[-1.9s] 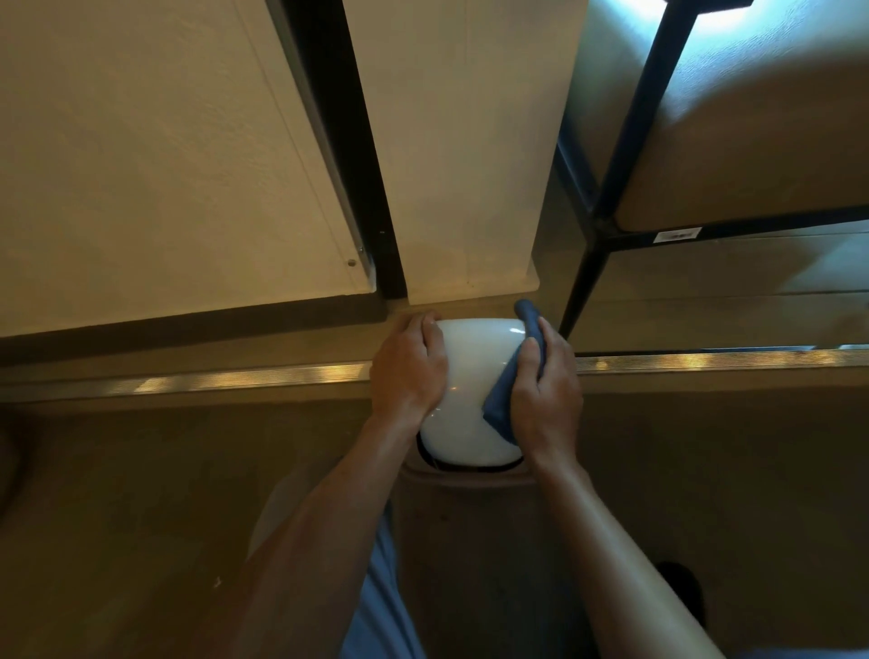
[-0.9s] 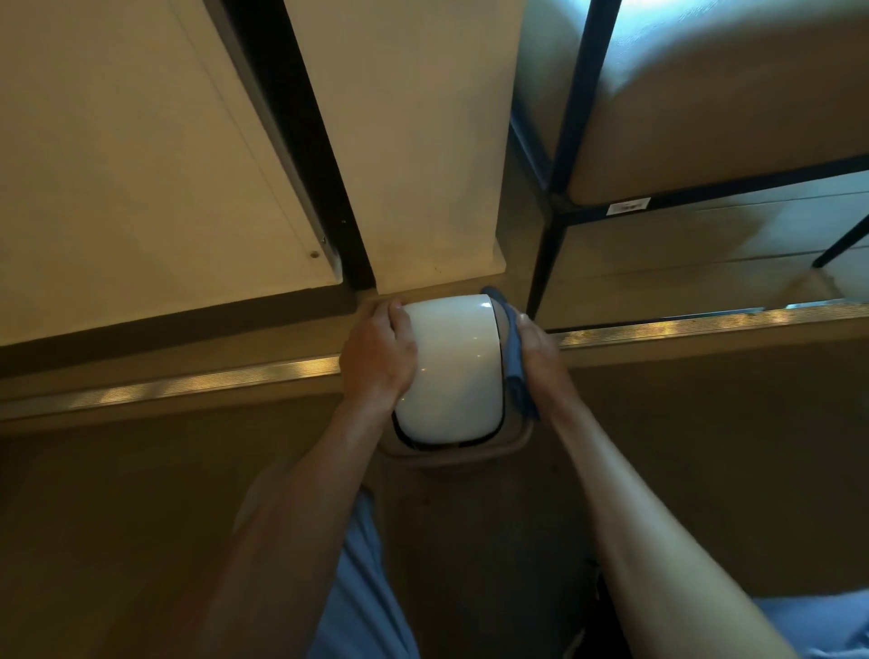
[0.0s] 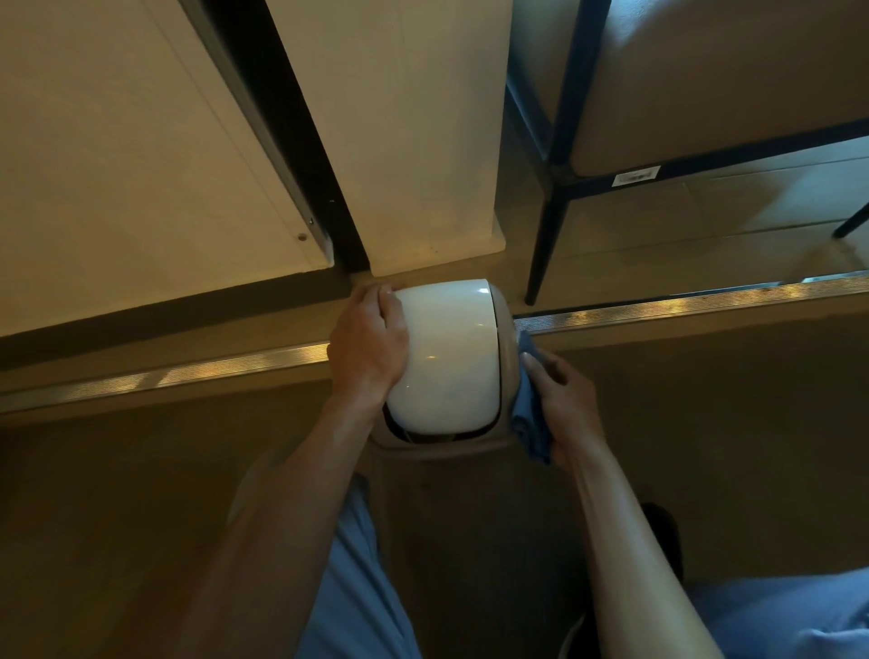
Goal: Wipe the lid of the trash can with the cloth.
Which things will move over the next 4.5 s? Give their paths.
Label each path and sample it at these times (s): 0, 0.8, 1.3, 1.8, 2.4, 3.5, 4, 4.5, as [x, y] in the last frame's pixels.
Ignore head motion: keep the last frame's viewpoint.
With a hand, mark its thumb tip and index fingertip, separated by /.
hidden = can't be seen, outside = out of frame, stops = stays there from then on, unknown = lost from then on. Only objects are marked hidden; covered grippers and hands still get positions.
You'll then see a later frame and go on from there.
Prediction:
blue cloth: [527, 402] [530, 353] [524, 347] [522, 325] [527, 338] [522, 428] [510, 445] [528, 416]
right hand: [523, 355]/[523, 348] [504, 294]/[503, 295] [518, 303]/[503, 290] [516, 264]/[483, 280] [524, 283]/[494, 285] [532, 402]/[547, 395] [529, 406]/[550, 406] [522, 415]/[543, 401]

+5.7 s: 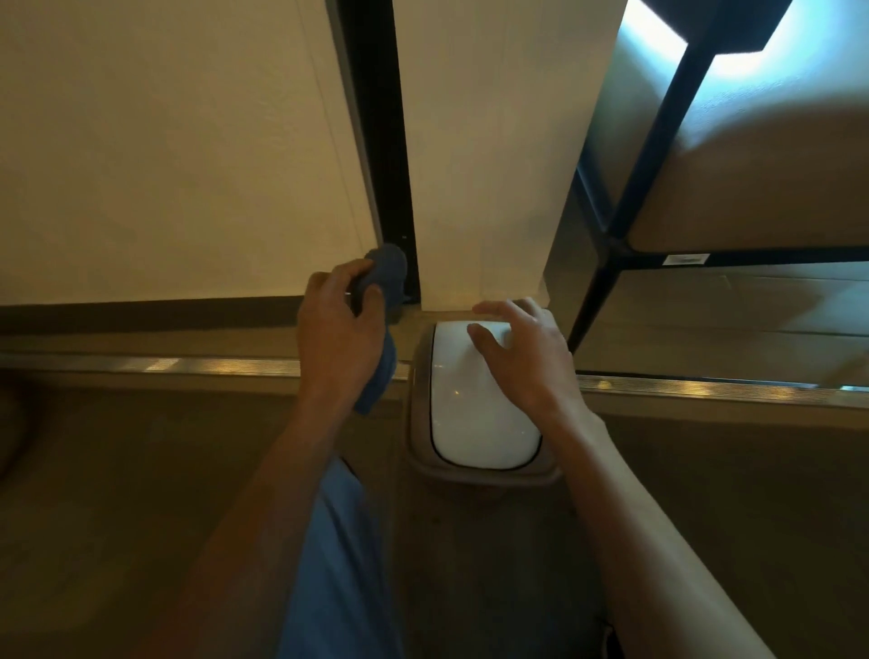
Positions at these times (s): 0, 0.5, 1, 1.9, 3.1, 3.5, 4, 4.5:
blue cloth: [388, 306] [437, 329] [414, 347] [423, 402] [442, 327] [438, 398] [432, 378] [432, 331]
left hand: [368, 285]/[364, 261] [431, 360]/[429, 337] [471, 309]/[470, 331] [413, 358]/[436, 356] [453, 357]/[454, 328] [461, 310]/[469, 313] [476, 306]/[480, 329] [497, 307]/[488, 324]
right hand: [472, 324]/[477, 304] [484, 327]/[483, 318] [486, 328]/[485, 319] [488, 328]/[489, 322] [491, 325]/[490, 325] [496, 322]/[492, 324] stops

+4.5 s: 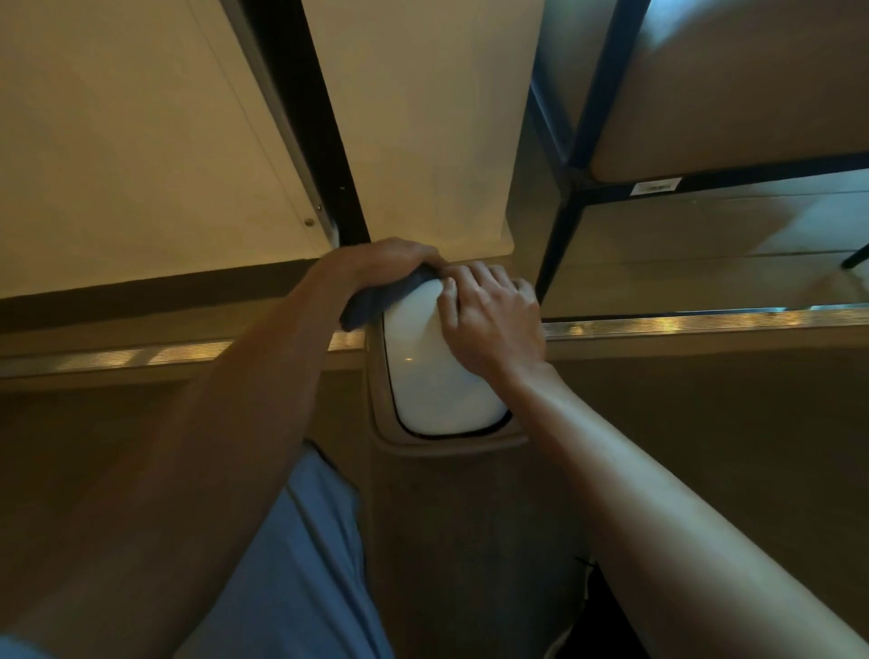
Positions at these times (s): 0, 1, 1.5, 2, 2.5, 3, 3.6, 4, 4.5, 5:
blue cloth: [380, 298] [355, 340] [389, 350] [417, 351] [419, 352] [412, 379] [409, 370] [401, 371] [407, 434] [415, 446]
left hand: [449, 263]/[442, 283] [411, 257]/[424, 279] [407, 397]/[405, 341] [410, 266]/[419, 295] [407, 274]/[417, 284] [388, 347]/[369, 308] [372, 316]/[375, 297] [410, 376]/[369, 332] [405, 444]/[377, 430] [416, 449]/[393, 437]

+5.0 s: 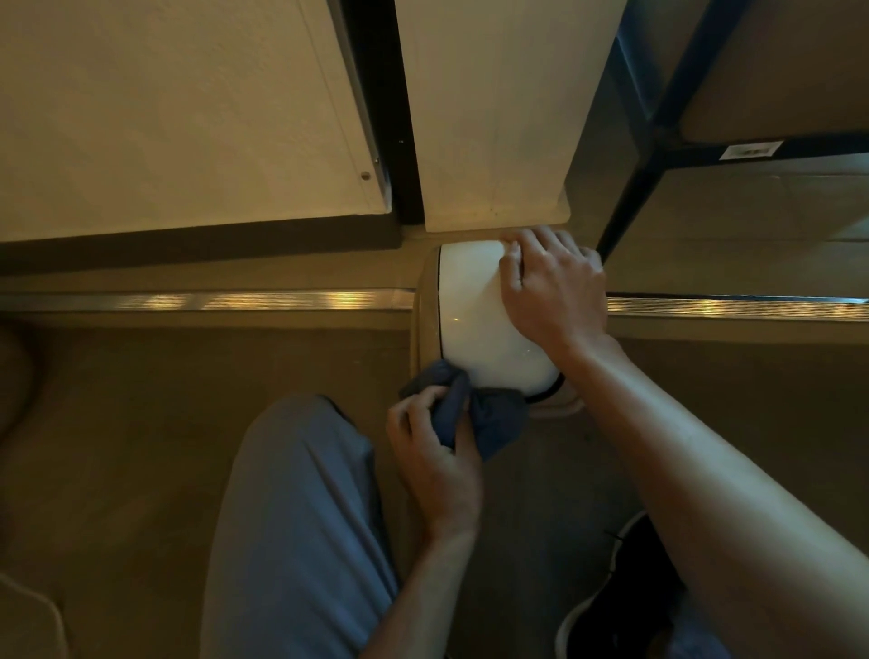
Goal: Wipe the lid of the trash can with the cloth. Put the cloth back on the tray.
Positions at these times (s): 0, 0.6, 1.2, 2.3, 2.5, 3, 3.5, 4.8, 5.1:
blue cloth: [464, 405] [439, 333] [460, 280] [481, 290] [466, 311] [484, 314] [459, 318] hidden hidden
left hand: [465, 408]/[443, 394] [412, 279]/[424, 277] [455, 219]/[465, 248] [476, 223]/[480, 250] [452, 271]/[455, 240] [472, 280]/[469, 243] [439, 229]/[438, 268] unknown
right hand: [517, 244]/[509, 242] [514, 244]/[506, 237] [514, 244]/[510, 241] [516, 247]/[512, 247] [516, 245]/[509, 243] [523, 240]/[508, 240] [468, 235]/[482, 239] unknown

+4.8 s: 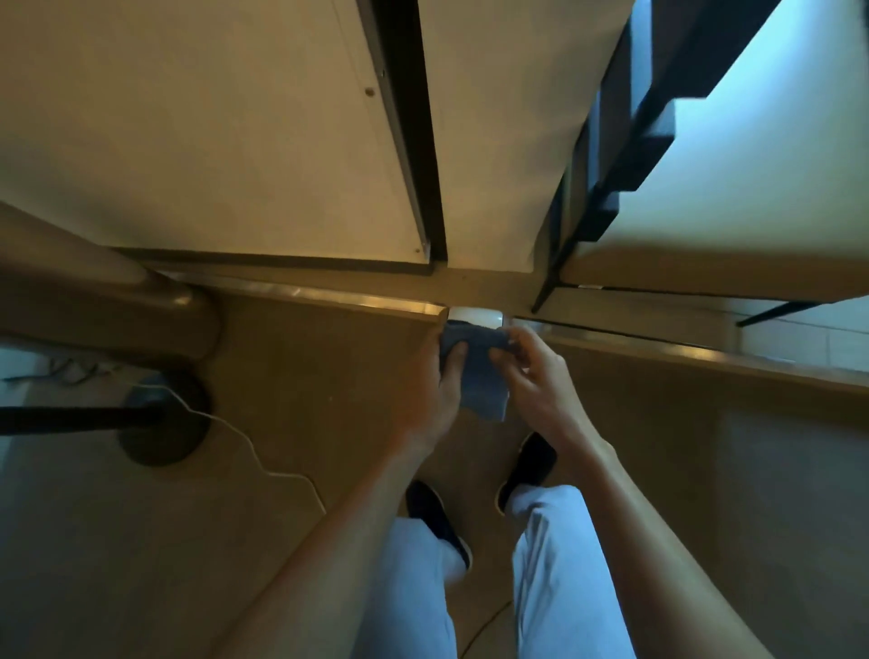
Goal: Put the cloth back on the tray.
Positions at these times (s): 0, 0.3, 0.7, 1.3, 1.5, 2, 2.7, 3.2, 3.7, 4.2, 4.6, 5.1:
blue cloth: [478, 367] [502, 346] [567, 306] hidden hidden outside outside outside outside outside outside outside
left hand: [461, 339]/[456, 326] [476, 306]/[481, 290] [531, 163]/[553, 169] unknown
right hand: [495, 351]/[490, 338] [530, 318]/[521, 302] [677, 213]/[643, 178] unknown

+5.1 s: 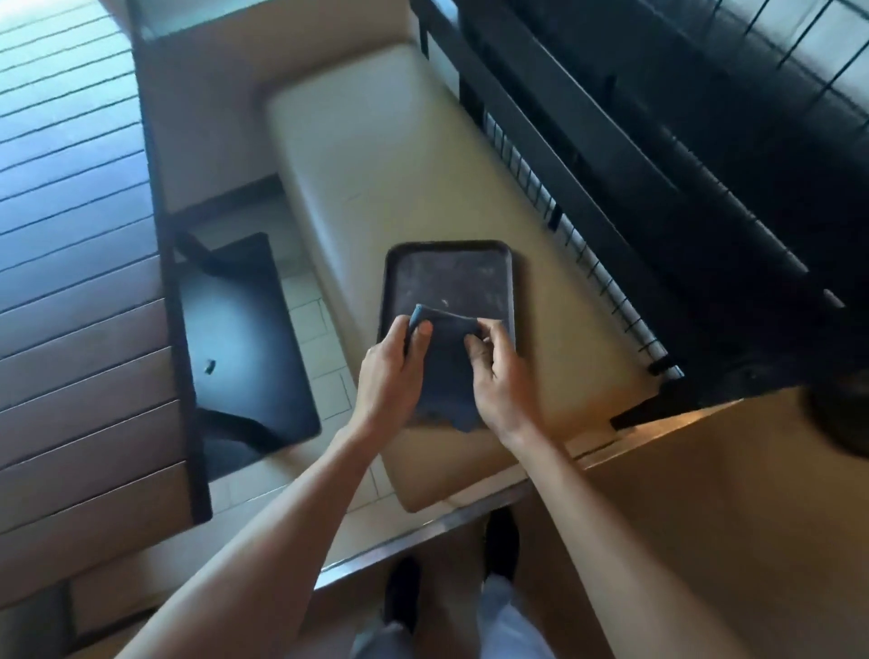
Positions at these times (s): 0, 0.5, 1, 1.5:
blue cloth: [447, 367] [457, 331] [457, 358] [458, 357]
left hand: [422, 321]/[419, 344] [435, 300]/[432, 321] [441, 322]/[436, 338] [445, 331]/[438, 322]
right hand: [470, 334]/[465, 329] [473, 309]/[466, 307] [471, 330]/[466, 328] [472, 326]/[476, 313]

